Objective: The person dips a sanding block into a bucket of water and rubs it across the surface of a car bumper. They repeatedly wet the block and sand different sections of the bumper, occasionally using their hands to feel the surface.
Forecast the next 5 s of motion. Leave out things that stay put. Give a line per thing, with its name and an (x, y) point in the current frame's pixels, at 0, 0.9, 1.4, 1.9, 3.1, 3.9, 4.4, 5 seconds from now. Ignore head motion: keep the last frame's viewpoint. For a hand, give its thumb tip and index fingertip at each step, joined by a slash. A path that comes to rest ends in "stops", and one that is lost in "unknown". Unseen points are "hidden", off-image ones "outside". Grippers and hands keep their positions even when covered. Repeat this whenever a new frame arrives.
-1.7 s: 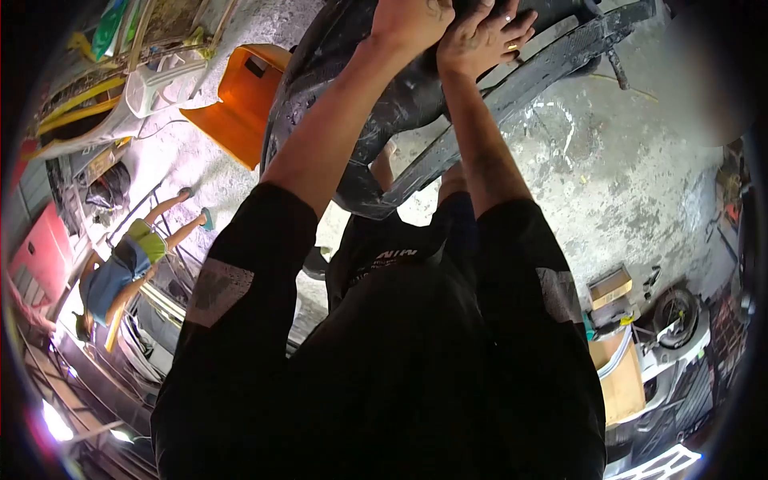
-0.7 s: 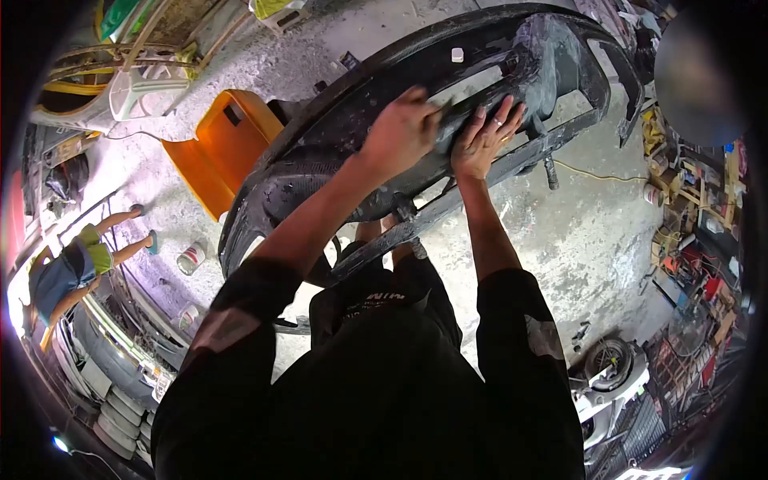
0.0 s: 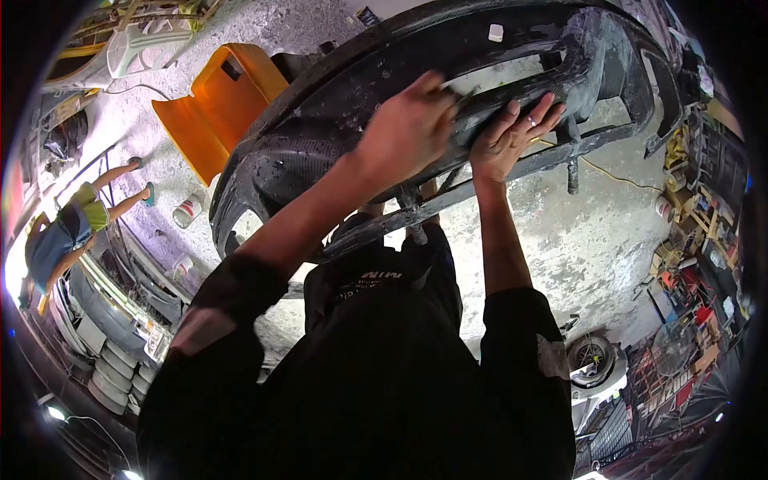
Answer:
small dark sanding block: (457, 101) (233, 72) (231, 79) (237, 20) (565, 71) (569, 81) stops
left hand: (448, 112)/(448, 111) (241, 86)/(236, 88) (253, 100)/(250, 102) (234, 35)/(238, 38) (539, 86)/(544, 86) (562, 95)/(574, 87) (569, 87)/(576, 82) (562, 95)/(578, 82)
right hand: (508, 106)/(549, 94) (519, 105)/(552, 97) (516, 103)/(556, 97) (516, 103)/(552, 93) (518, 113)/(553, 99) (515, 116)/(560, 104) (572, 103)/(604, 96) (571, 103)/(602, 95)

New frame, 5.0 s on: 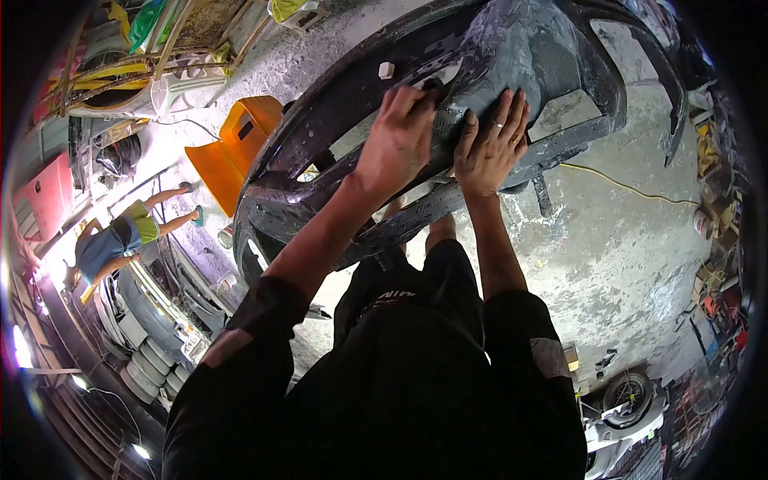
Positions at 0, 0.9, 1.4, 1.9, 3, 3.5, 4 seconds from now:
small dark sanding block: (437, 92) (437, 83) (447, 75) (393, 90) (445, 69) (429, 95) (442, 69)
left hand: (433, 112)/(445, 91) (433, 103)/(443, 90) (440, 98)/(450, 81) (400, 109)/(403, 102) (436, 85)/(445, 79) (421, 117)/(427, 108) (432, 81)/(434, 82)
right hand: (469, 114)/(512, 91) (454, 115)/(511, 90) stops

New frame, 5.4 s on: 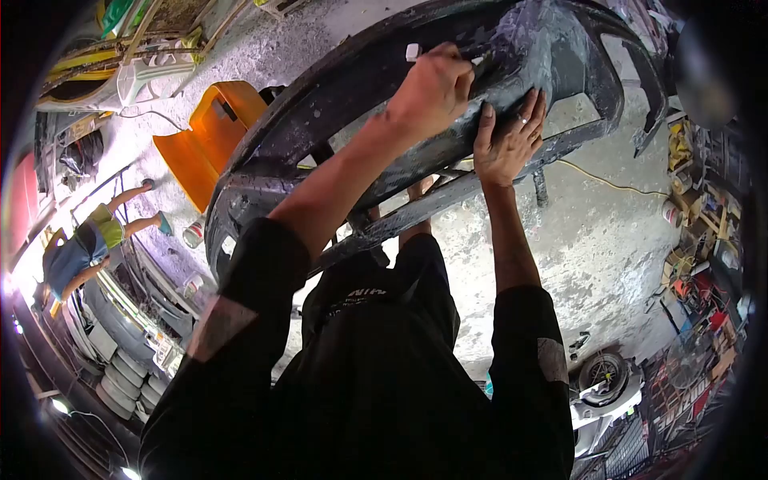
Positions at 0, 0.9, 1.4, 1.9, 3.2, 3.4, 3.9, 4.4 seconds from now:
small dark sanding block: (478, 68) (442, 87) (375, 106) (446, 81) (373, 120) (448, 81) (429, 86) (194, 131)
left hand: (467, 77)/(465, 79) (437, 109)/(432, 107) (359, 123)/(364, 121) (429, 110)/(425, 103) (373, 129)/(377, 126) (415, 104)/(422, 102) (413, 104)/(411, 101) (196, 130)/(199, 135)
right hand: (482, 105)/(538, 91) (484, 104)/(533, 88) (480, 97)/(527, 75) (503, 77)/(528, 63) (493, 70)/(527, 66) (497, 71)/(531, 68) (498, 70)/(530, 67) (529, 84)/(550, 70)

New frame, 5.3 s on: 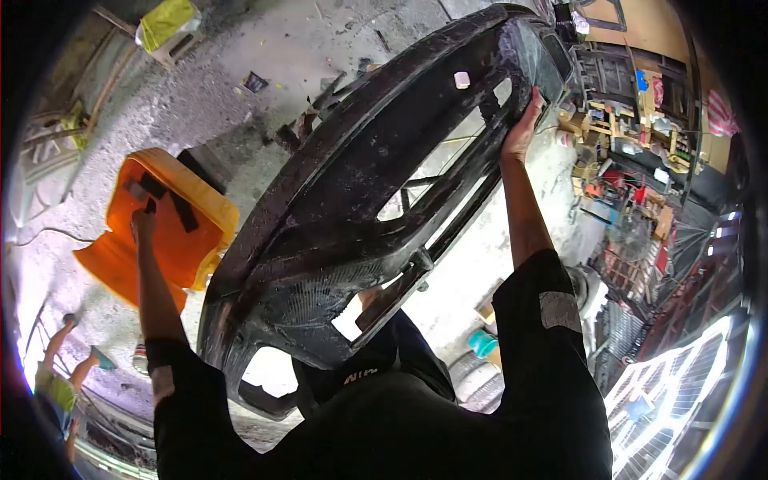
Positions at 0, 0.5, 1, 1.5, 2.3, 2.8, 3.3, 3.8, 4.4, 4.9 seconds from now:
small dark sanding block: (150, 206) (537, 113) (544, 113) (530, 106) (471, 158) (513, 119) (484, 165) (462, 192) (537, 115) (123, 192)
left hand: (151, 202)/(149, 212) (508, 122)/(500, 115) (534, 112)/(531, 116) (518, 120)/(514, 121) (470, 162)/(465, 163) (488, 138)/(480, 141) (478, 177)/(474, 177) (471, 184)/(463, 185) (504, 134)/(498, 133) (123, 195)/(126, 198)

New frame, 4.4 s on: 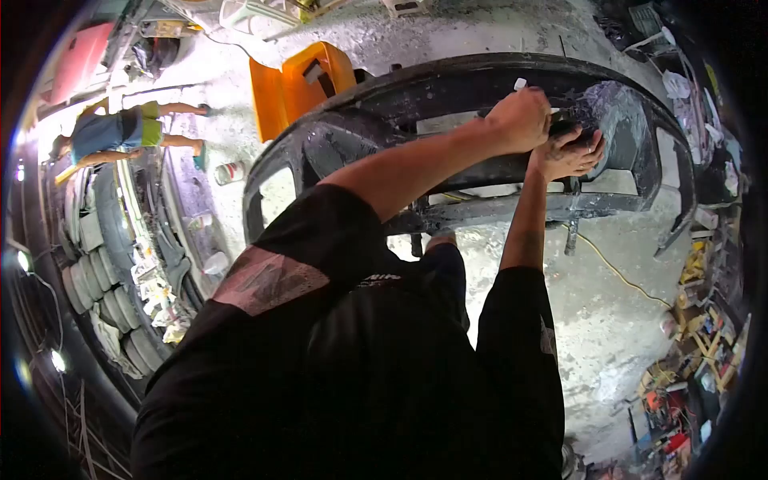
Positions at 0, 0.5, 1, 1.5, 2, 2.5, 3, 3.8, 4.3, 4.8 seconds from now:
small dark sanding block: (554, 116) (301, 48) (306, 67) stops
black sandpaper sheet: hidden hidden hidden hidden (326, 71) (314, 102) (302, 139) (307, 158) (326, 201) (401, 243)
left hand: (524, 128)/(518, 124) (299, 47)/(300, 52) (326, 84)/(331, 78) (321, 87)/(318, 78) (317, 84)/(334, 67) (433, 140)/(460, 125) (292, 158)/(304, 135) (301, 170)/(314, 157) (315, 189)/(334, 188) (259, 109)/(265, 102)
right hand: (578, 127)/(598, 131) (576, 123)/(598, 131) (588, 134)/(602, 134) (586, 136)/(603, 135) (483, 117)/(491, 106) (490, 151)/(504, 128) (385, 181)/(399, 142) (350, 179)/(369, 152) (343, 194)/(359, 186) (409, 257)/(427, 254)

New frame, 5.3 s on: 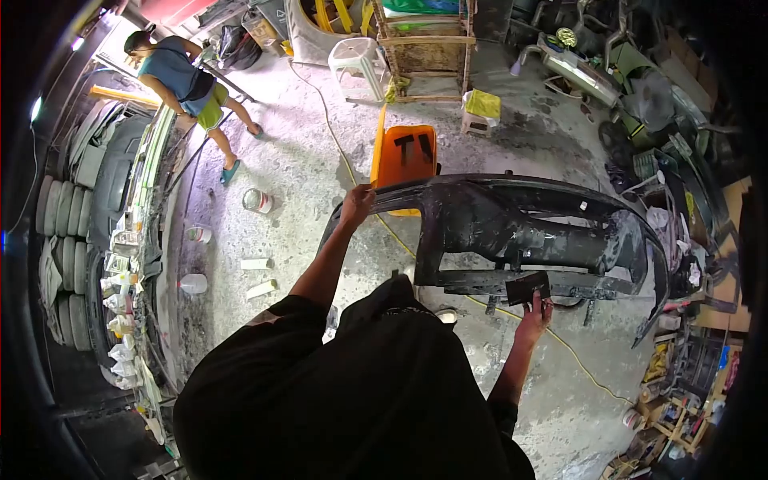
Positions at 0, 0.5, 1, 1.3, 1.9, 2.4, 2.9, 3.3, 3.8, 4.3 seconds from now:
small dark sanding block: (404, 139) (404, 139) (404, 139) (416, 157) (470, 135) (569, 334) (601, 364) (616, 312) (653, 293) (650, 300)
black sandpaper sheet: (527, 288) (537, 300) (510, 346) (511, 305) (518, 337) (542, 389) (588, 370) (612, 298) (645, 266) (629, 276)
left hand: (372, 192)/(372, 188) (414, 148)/(410, 140) (408, 145)/(405, 143) (420, 166)/(413, 168) (457, 132)/(454, 124) (562, 321)/(558, 322) (592, 365)/(594, 362) (613, 292)/(610, 288) (638, 294)/(632, 267) (633, 271)/(631, 267)
right hand: (538, 295)/(545, 295) (544, 308)/(550, 310) (519, 348)/(526, 357) (518, 308)/(524, 315) (521, 349)/(524, 353) (550, 396)/(556, 392) (593, 365)/(602, 354) (618, 315)/(618, 307) (652, 281)/(652, 273) (640, 279)/(638, 267)

